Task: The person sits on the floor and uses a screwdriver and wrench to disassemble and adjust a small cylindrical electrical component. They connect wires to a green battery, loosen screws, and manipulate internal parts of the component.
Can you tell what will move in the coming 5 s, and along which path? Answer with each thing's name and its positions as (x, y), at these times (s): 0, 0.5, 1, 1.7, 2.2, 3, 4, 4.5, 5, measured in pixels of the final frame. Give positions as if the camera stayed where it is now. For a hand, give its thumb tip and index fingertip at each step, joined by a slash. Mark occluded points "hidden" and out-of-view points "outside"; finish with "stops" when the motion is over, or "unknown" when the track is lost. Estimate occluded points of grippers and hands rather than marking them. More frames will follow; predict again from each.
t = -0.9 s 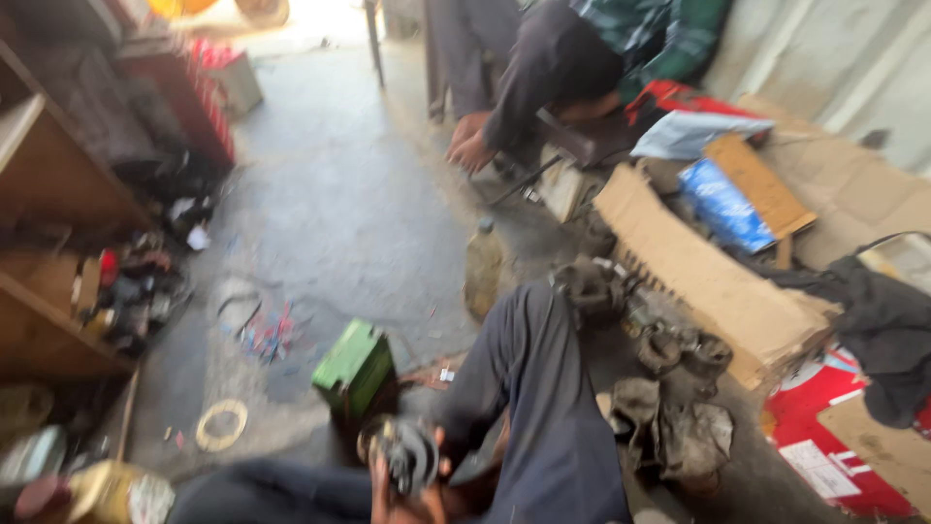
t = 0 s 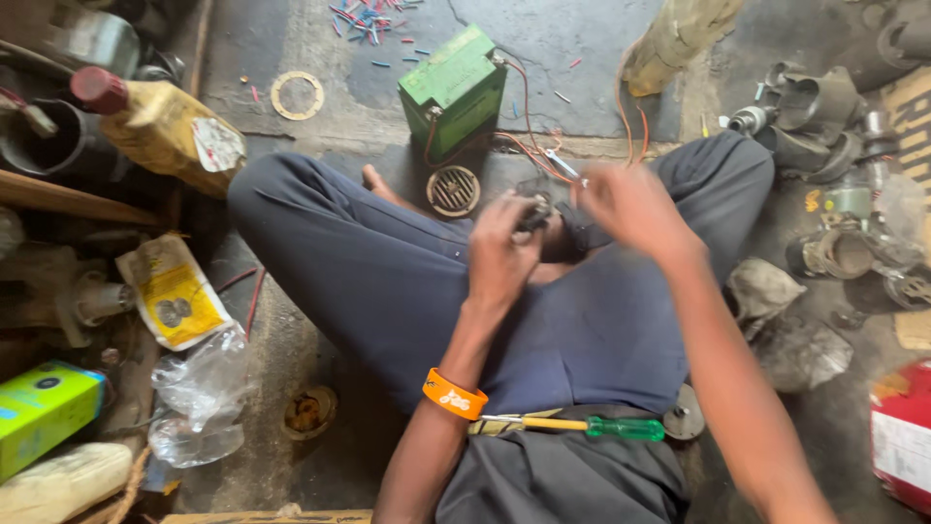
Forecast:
black cylindrical electrical component: (535, 215) (547, 237) (553, 234) (549, 233) (551, 236) (549, 224) (550, 234) stops
small silver wrench: (564, 169) (561, 164) (588, 211) (587, 229) (587, 227) (602, 196) (586, 242) (579, 254) (575, 259)
left hand: (541, 224)/(534, 202) (529, 244)/(538, 218) (530, 246)/(540, 215) (533, 239)/(544, 219) (537, 252)/(551, 216) (574, 253)/(530, 179) (525, 227)/(536, 202) (564, 260)/(557, 216) (562, 268)/(557, 214)
right hand: (586, 204)/(582, 192) (579, 166)/(570, 151) (580, 213)/(579, 209) (590, 225)/(592, 210) (590, 223)/(599, 199) (621, 199)/(618, 193) (590, 255)/(588, 241) (576, 257)/(577, 242) (560, 266)/(560, 246)

